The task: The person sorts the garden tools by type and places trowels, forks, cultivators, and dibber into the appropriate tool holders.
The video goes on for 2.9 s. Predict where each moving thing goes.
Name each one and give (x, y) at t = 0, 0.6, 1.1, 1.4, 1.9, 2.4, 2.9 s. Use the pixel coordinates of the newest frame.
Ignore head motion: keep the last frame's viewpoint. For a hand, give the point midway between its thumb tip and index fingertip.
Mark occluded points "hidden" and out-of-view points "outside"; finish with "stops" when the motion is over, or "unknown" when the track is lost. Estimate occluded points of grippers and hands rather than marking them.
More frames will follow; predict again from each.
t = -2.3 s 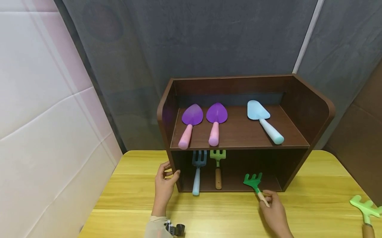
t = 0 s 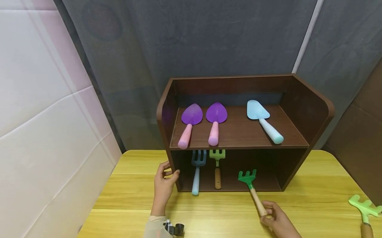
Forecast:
dark green rake with pale wooden handle: (252, 188) (247, 180) (244, 173) (243, 171) stops
right hand: (253, 209) (246, 197) (241, 189) (240, 187) (239, 185) (246, 185) (257, 186)

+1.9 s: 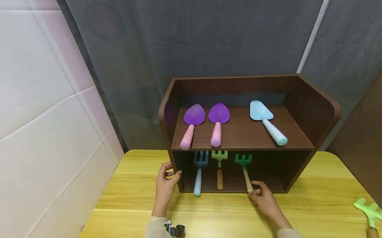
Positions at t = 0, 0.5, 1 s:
right hand: (242, 187) (248, 186) (260, 187)

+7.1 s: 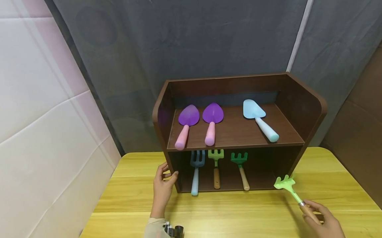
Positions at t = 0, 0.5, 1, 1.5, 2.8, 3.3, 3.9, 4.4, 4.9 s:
light green rake with brown wooden handle: (298, 200) (287, 199) (277, 194) (273, 189) (268, 183) (267, 183) (267, 183) (268, 182) (265, 176)
right hand: (293, 205) (280, 204) (271, 198) (267, 193) (261, 187) (264, 191) (268, 202) (269, 201) (266, 194)

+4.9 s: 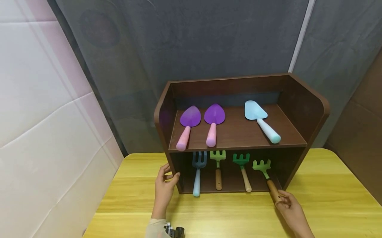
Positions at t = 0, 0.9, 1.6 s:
light green rake with brown wooden handle: (267, 177) (264, 169) hidden
right hand: (269, 195) (263, 186) unknown

